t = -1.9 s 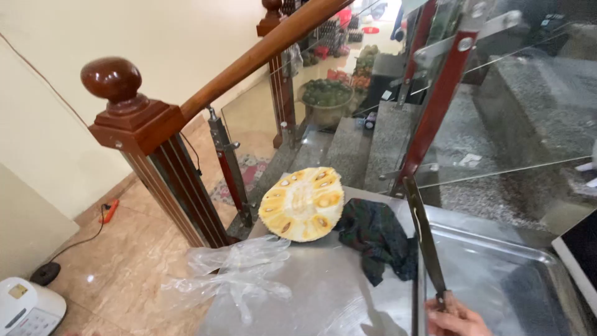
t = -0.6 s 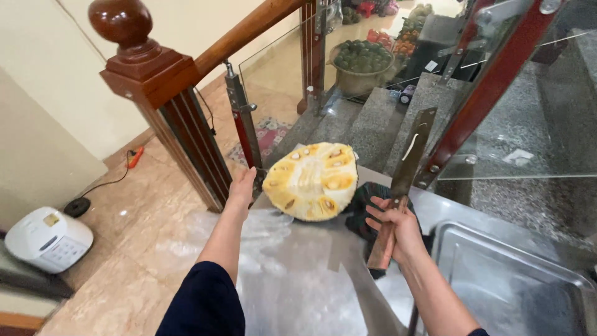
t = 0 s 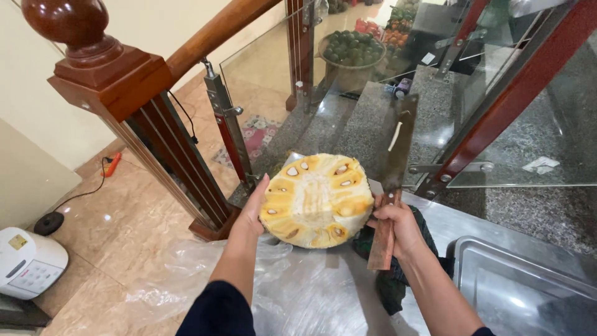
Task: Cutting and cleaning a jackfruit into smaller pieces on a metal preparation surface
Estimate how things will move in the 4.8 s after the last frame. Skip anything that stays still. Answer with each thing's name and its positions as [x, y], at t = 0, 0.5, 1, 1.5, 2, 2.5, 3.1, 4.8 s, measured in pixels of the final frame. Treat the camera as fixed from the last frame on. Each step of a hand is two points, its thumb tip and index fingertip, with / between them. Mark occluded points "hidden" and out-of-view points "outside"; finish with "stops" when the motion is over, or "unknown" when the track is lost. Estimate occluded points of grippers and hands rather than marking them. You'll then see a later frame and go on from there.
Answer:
cut jackfruit chunk: [315, 201] [350, 274] [353, 319] [357, 321] [355, 324] [355, 328] [357, 331] hidden
large knife with wooden handle: [395, 179] [460, 240] [454, 274] [517, 305] outside outside [495, 294] [423, 266]
left hand: [273, 172]/[287, 185] [287, 264]/[313, 252] [294, 316]/[297, 303] [303, 325]/[297, 308] [306, 328]/[300, 310] outside/[302, 317] outside/[307, 324] unknown
right hand: [374, 215]/[377, 206] [440, 301]/[437, 284] [446, 335]/[442, 315] outside outside outside outside outside/[461, 319]

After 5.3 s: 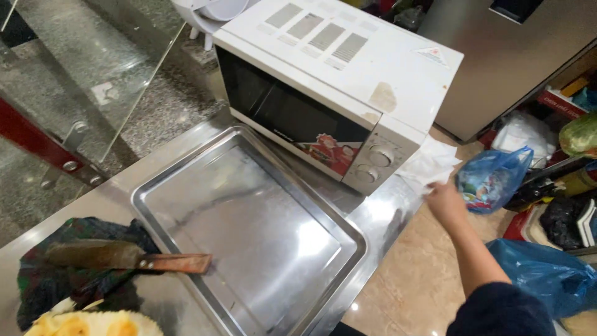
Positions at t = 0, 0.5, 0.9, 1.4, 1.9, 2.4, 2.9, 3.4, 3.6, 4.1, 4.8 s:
cut jackfruit chunk: hidden [81, 325] outside outside outside outside outside outside outside outside outside
white paper tissue: [429, 163] [420, 167] [421, 177] outside outside outside outside outside outside outside outside
right hand: [419, 196]/[426, 185] [431, 159]/[433, 156] [440, 184]/[439, 177] outside outside outside outside outside outside outside [111, 328]/outside

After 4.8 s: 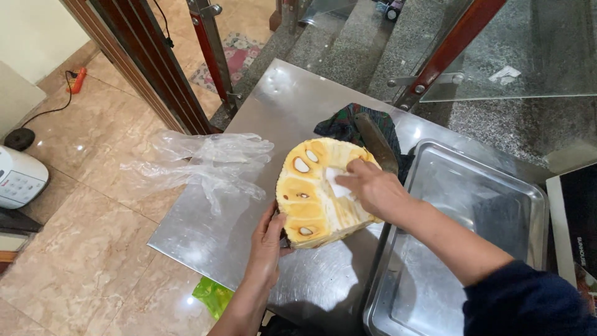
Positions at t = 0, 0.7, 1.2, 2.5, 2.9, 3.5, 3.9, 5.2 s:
white paper tissue: [338, 182] [338, 162] [321, 174] [341, 201] [326, 213] [350, 208] [317, 173] [458, 251]
left hand: [283, 213]/[279, 198] [281, 212]/[276, 199] [280, 213]/[278, 199] [278, 213]/[275, 200] [277, 215]/[275, 202] [276, 214]/[275, 199] [275, 213]/[274, 199] [270, 215]/[273, 198]
right hand: [357, 190]/[338, 179] [343, 172]/[346, 160] [326, 189]/[312, 177] [356, 208]/[340, 208] [344, 219]/[328, 227] [361, 214]/[347, 214] [342, 179]/[317, 174] [468, 264]/[469, 244]

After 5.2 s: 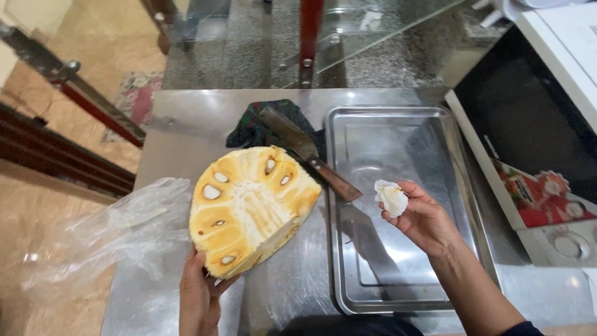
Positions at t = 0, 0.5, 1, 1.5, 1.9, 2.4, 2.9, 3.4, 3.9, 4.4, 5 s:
cut jackfruit chunk: [253, 211] [248, 214] [243, 216] [255, 201] [255, 201] [255, 201] [255, 201] [255, 201] [255, 201] [266, 204] [259, 208]
large knife with wooden handle: [308, 154] [308, 154] [308, 154] [308, 154] [308, 154] [308, 154] [308, 154] [308, 154] [308, 154] [312, 145] [337, 156]
white paper tissue: [391, 198] [539, 298] [543, 292] [419, 232] [288, 314] outside hidden hidden hidden hidden hidden
right hand: [402, 205]/[397, 187] [541, 299]/[550, 287] [547, 294]/[554, 282] [429, 231]/[423, 208] [293, 306]/[286, 299] [317, 295]/[301, 288] [332, 295]/[316, 289] [334, 286]/[324, 284] [354, 176]/[354, 154] [343, 175]/[337, 150] [359, 186]/[354, 151]

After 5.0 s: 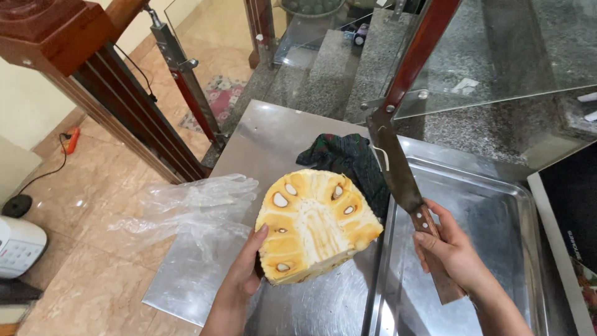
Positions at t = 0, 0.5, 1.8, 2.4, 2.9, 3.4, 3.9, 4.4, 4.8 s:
cut jackfruit chunk: [315, 225] [311, 223] [303, 231] [298, 231] [301, 234] [311, 247] [305, 246] [310, 239] [309, 241]
large knife with wooden handle: [411, 201] [380, 229] [406, 258] [384, 269] [400, 274] [409, 253] [375, 243] [339, 243] [333, 242]
left hand: [267, 226]/[276, 217] [257, 208]/[252, 203] [264, 204]/[262, 194] [258, 209]/[256, 200] [266, 242]/[256, 233] [244, 218]/[227, 198] [273, 232]/[255, 214] [286, 249]/[245, 228] [287, 253]/[250, 231]
right hand: [418, 236]/[420, 201] [400, 294]/[408, 245] [414, 317]/[424, 279] outside/[415, 300] [402, 317]/[413, 273] [410, 303]/[420, 256] [384, 302]/[384, 252] [373, 307]/[361, 253] [377, 308]/[362, 256]

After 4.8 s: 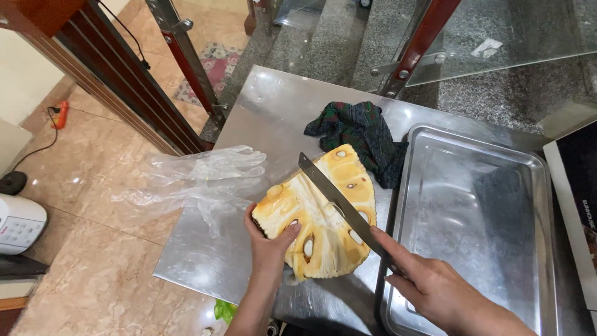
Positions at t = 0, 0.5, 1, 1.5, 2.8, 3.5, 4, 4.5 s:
cut jackfruit chunk: [318, 214] [318, 213] [317, 213] [315, 183] [350, 209] [368, 228] [356, 211] [355, 202]
large knife with wooden handle: [351, 215] [341, 205] [321, 191] [325, 176] [370, 248] [393, 261] [364, 227] [384, 235]
left hand: [297, 226]/[257, 205] [296, 229]/[259, 207] [301, 236]/[261, 213] [296, 228]/[261, 191] [341, 269]/[319, 205] [352, 285]/[342, 226] [343, 263]/[330, 209] [338, 255]/[326, 203]
right hand: [391, 279]/[375, 228] [389, 266]/[365, 219] [339, 219]/[317, 186] [341, 232]/[337, 192] outside/[406, 277] outside/[426, 290] [395, 301]/[378, 242] [418, 317]/[400, 250]

